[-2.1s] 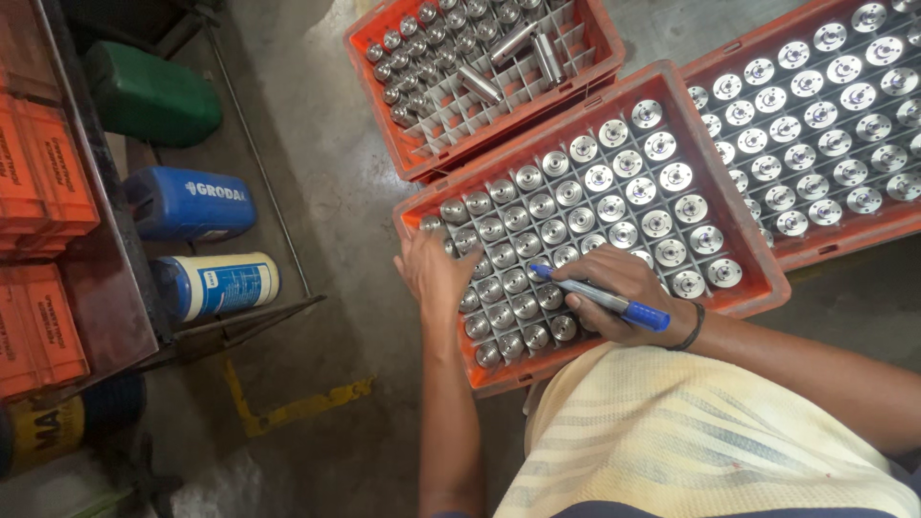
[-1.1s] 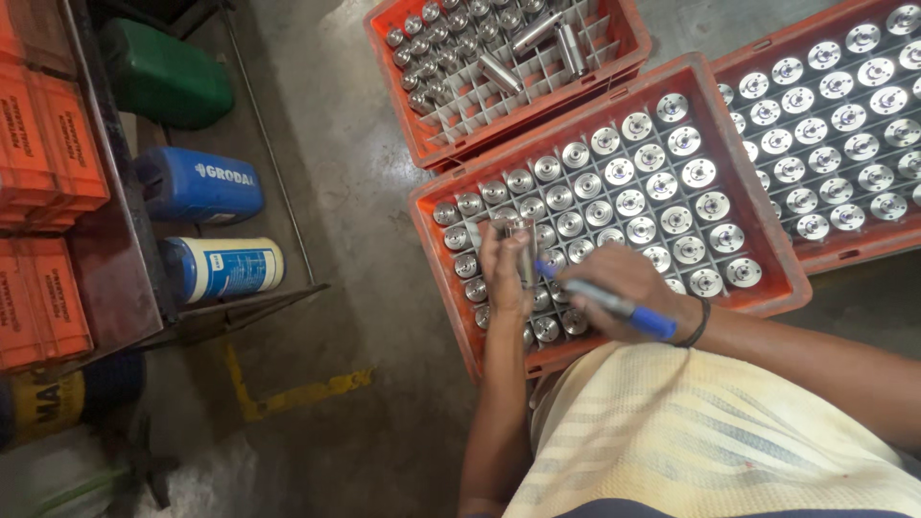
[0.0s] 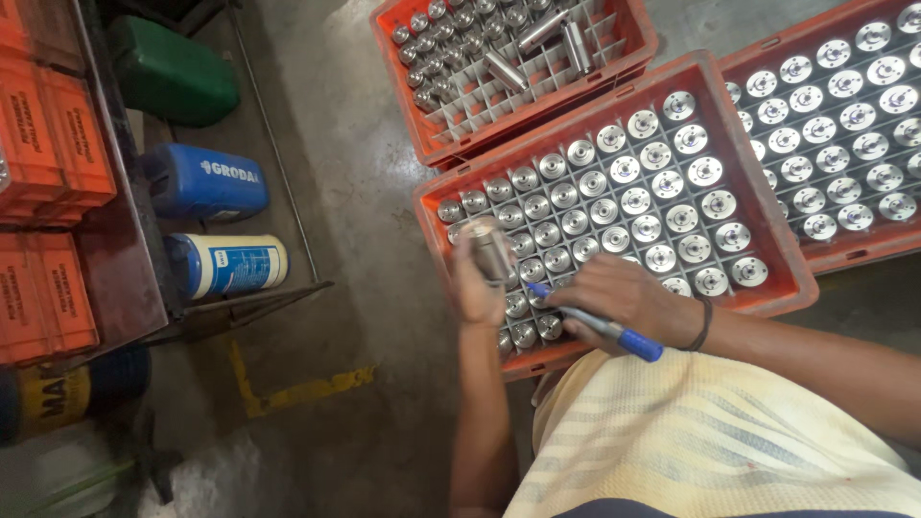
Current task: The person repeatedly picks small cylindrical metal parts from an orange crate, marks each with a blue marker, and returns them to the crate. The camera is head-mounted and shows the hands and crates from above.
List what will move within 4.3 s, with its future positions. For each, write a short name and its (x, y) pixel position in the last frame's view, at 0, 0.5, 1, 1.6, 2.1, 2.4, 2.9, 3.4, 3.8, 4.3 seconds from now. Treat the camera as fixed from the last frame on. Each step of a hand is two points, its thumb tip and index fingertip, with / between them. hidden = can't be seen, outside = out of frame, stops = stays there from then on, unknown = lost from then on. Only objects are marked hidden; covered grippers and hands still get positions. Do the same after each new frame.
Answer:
blue permanent marker: (596, 322) (600, 320) (614, 297) (616, 299) (603, 305) (594, 325) (614, 297) (593, 330) (605, 309) (614, 296)
steel cylinder part: (489, 253) (521, 259) (488, 257) stops
steel cylinder part: (469, 262) (469, 262) (454, 265) (433, 268) (514, 270) (508, 270) (493, 267) (480, 265) (470, 264) (470, 264)
steel cylinder part: (456, 235) (456, 235) (456, 235) (456, 235) (456, 235) (456, 235) (456, 235) (475, 257) (515, 262) (458, 239)
left hand: (461, 235)/(488, 221) (518, 234)/(513, 225) (502, 275)/(471, 242) (405, 274)/(424, 239) (493, 244)/(504, 232) (488, 252)/(496, 235) (472, 256)/(450, 239) (447, 232)/(473, 226) (504, 241)/(503, 227) (474, 244)/(444, 228)
right hand: (565, 312)/(555, 296) (568, 307)/(563, 295) (580, 295)/(572, 277) (582, 302)/(571, 283) (566, 313)/(555, 301) (565, 322)/(554, 307) (580, 300)/(570, 280) (566, 323)/(553, 307) (571, 313)/(562, 301) (579, 297)/(569, 278)

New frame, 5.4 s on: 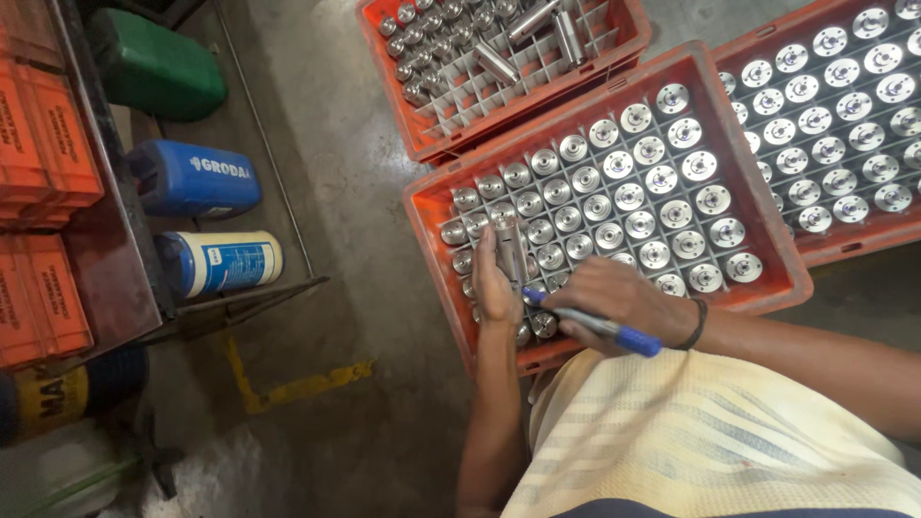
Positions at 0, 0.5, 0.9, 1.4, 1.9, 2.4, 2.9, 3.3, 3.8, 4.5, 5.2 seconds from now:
blue permanent marker: (593, 322) (598, 305) (619, 279) (784, 245) (854, 299) (788, 357) (789, 351) (901, 284) (918, 266) (866, 316) (847, 310)
steel cylinder part: (508, 248) (495, 255) (437, 208) (446, 207) stops
steel cylinder part: (653, 253) (653, 253) (653, 253) (653, 253) (691, 263) (688, 263) (671, 278) (669, 264) (666, 250) stops
steel cylinder part: (639, 224) (639, 224) (639, 224) (639, 224) (639, 224) (639, 224) (639, 224) (639, 224) (634, 241) (677, 239) (696, 251)
left hand: (483, 229)/(511, 221) (479, 233)/(495, 218) (444, 217)/(431, 205) (619, 264)/(600, 246) (646, 264)/(613, 247) (619, 240)/(641, 229) (652, 255)/(646, 245) (690, 260)/(654, 238) (650, 226)/(638, 230) (640, 220)/(665, 205) (678, 233)/(681, 223)
right hand: (563, 307)/(552, 293) (566, 303)/(555, 285) (583, 277)/(575, 256) (738, 227)/(729, 210) (805, 289)/(791, 273) (746, 335)/(742, 321) (748, 337)/(740, 319) (845, 275)/(834, 254) (861, 262)/(845, 241) (815, 300)/(808, 283) (799, 300)/(789, 288)

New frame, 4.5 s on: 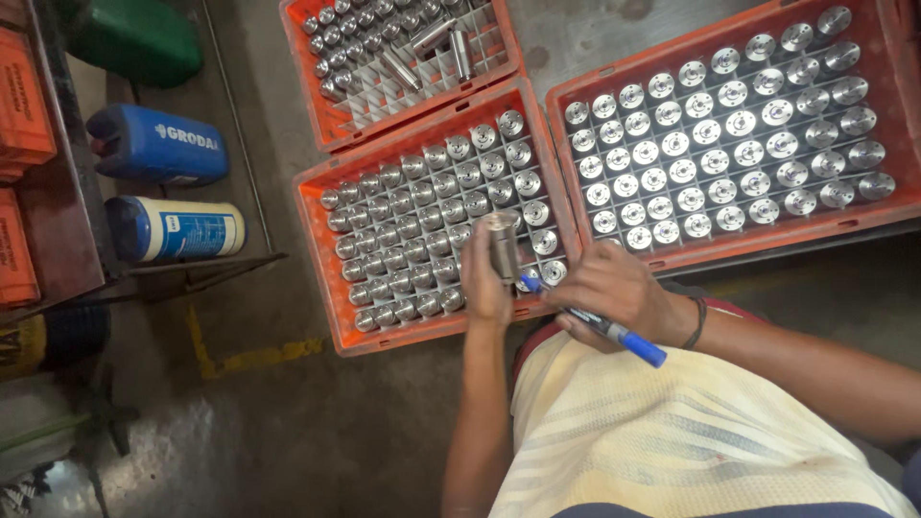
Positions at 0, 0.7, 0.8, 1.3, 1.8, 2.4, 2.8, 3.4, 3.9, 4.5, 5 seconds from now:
blue permanent marker: (594, 321) (594, 316) (611, 292) (621, 278) (596, 286) (608, 284) (632, 266) (646, 220) (643, 244) (643, 266) (595, 312)
steel cylinder part: (509, 223) (509, 223) (509, 223) (509, 223) (513, 241) (500, 231) (510, 219) stops
steel cylinder part: (535, 213) (535, 213) (535, 213) (535, 213) (535, 213) (535, 213) (535, 213) (482, 235) (518, 249) stops
left hand: (474, 227)/(502, 216) (500, 241)/(510, 233) (516, 243)/(505, 246) (528, 231)/(500, 212) (489, 219)/(513, 207) (504, 224)/(497, 216) (531, 231)/(505, 205) (448, 220)/(489, 205) (495, 226)/(529, 224) (493, 233)/(521, 227) (483, 230)/(515, 222)
right hand: (566, 305)/(556, 291) (564, 305)/(557, 294) (570, 292)/(564, 279) (585, 274)/(580, 258) (561, 289)/(551, 272) (570, 283)/(566, 267) (596, 262)/(590, 245) (648, 211)/(614, 222) (636, 251)/(606, 249) (640, 290)/(610, 282) (559, 301)/(553, 288)

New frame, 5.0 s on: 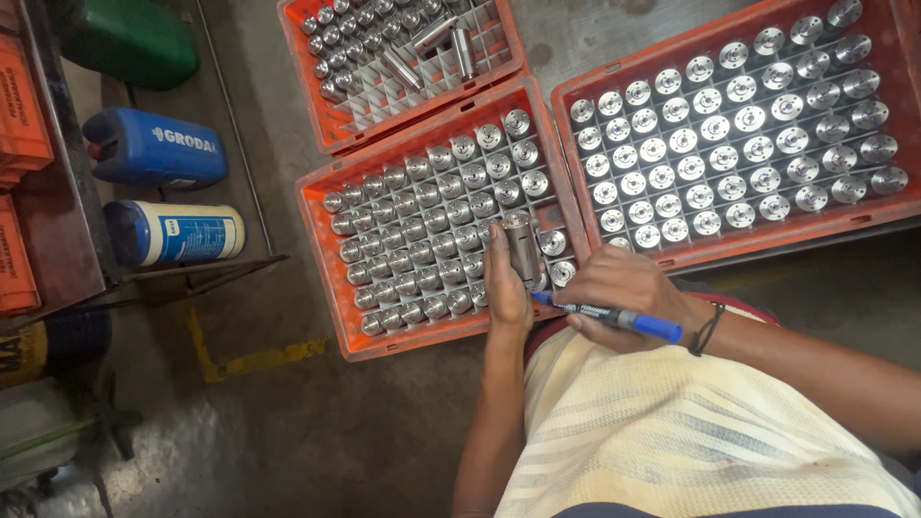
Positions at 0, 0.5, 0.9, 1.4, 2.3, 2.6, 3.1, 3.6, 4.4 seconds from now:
blue permanent marker: (607, 314) (631, 294) (651, 266) (618, 309) (646, 290) (646, 286) (651, 277) (605, 323) (652, 285)
steel cylinder part: (522, 249) (527, 248) (544, 214) stops
steel cylinder part: (536, 280) (536, 280) (536, 280) (536, 280) (536, 280) (536, 280) (502, 285) (517, 261) (533, 280)
left hand: (490, 231)/(522, 222) (527, 225)/(532, 218) (559, 248)/(533, 230) (492, 217)/(523, 207) (548, 264)/(533, 229) (531, 263)/(527, 243) (520, 294)/(503, 273) (488, 234)/(518, 227) (550, 282)/(536, 264)
right hand: (570, 302)/(564, 289) (590, 288)/(584, 273) (611, 264)/(603, 242) (586, 296)/(576, 282) (609, 282)/(605, 268) (609, 279)/(604, 262) (608, 272)/(601, 253) (572, 315)/(563, 306) (614, 281)/(606, 263)

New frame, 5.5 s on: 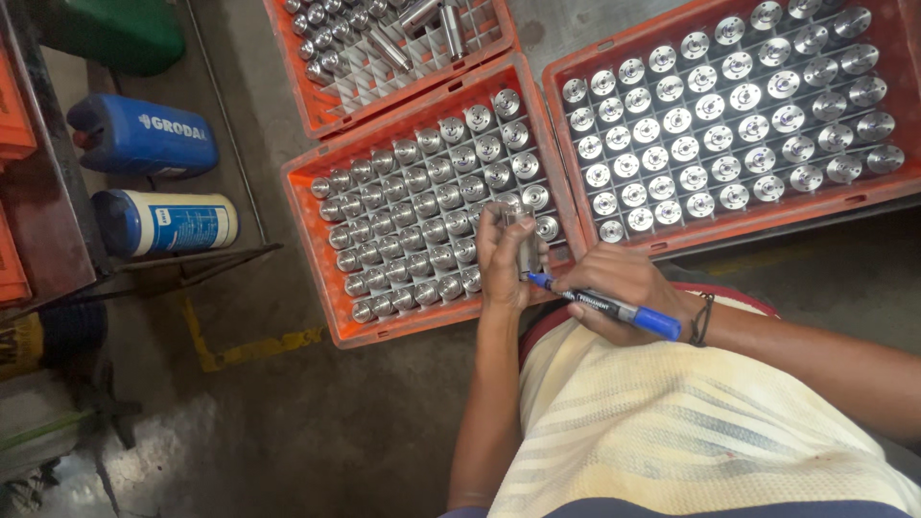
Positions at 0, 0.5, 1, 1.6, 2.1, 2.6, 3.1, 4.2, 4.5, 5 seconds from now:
blue permanent marker: (604, 304) (644, 272) (635, 266) (590, 289) (601, 283) (611, 277) (616, 271) (598, 278) (598, 274) (584, 283)
steel cylinder part: (525, 250) (552, 258) stops
steel cylinder part: hidden hidden (475, 280) (494, 247) (489, 267) (504, 280) (498, 272) stops
steel cylinder part: (472, 187) (472, 187) (472, 187) (472, 187) (472, 187) (472, 187) (472, 187) (472, 187) (472, 187) (490, 225)
left hand: (522, 220)/(514, 210) (511, 244)/(521, 238) (490, 289)/(471, 272) (472, 225)/(491, 214) (504, 265)/(489, 250) (518, 285)/(525, 258) (474, 223)/(449, 206) (488, 228)/(466, 202) (488, 197)/(455, 182) (465, 201)/(492, 186)
right hand: (578, 295)/(568, 282) (610, 265)/(601, 248) (597, 262)/(588, 244) (551, 296)/(541, 281) (565, 284)/(555, 266) (578, 274)/(570, 254) (580, 268)/(573, 248) (565, 278)/(556, 257) (566, 275)/(557, 256) (548, 275)/(540, 264)

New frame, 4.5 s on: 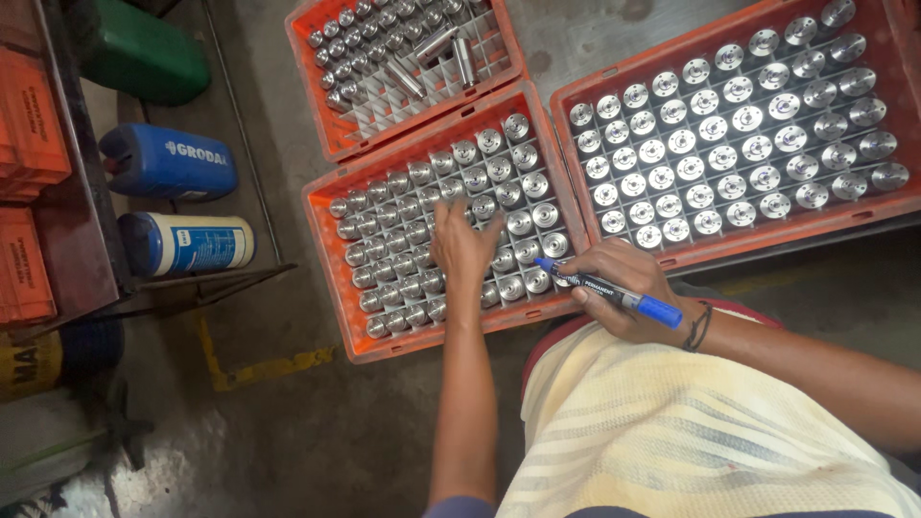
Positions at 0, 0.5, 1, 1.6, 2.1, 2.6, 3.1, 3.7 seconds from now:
blue permanent marker: (609, 289) (595, 297) (603, 297) (613, 274) (594, 288) (611, 280) (622, 273) (628, 270)
steel cylinder part: (484, 207) (502, 243) (509, 250) (485, 207) (485, 207) (485, 207) hidden hidden
steel cylinder part: (508, 194) (508, 194) (508, 194) (508, 194) (518, 228) (523, 241) (513, 202) hidden
left hand: (500, 216)/(468, 203) (479, 220)/(505, 205) (504, 231)/(506, 212) (522, 210)/(491, 193) (498, 208)/(524, 195) (521, 219)/(521, 202) (536, 221)/(511, 187) (552, 198)/(520, 181)
right hand: (578, 290)/(569, 272) (559, 289)/(552, 279) (560, 298)/(556, 283) (575, 272)/(572, 249) (568, 284)/(559, 268) (575, 286)/(565, 269) (589, 274)/(582, 255) (597, 271)/(589, 252)

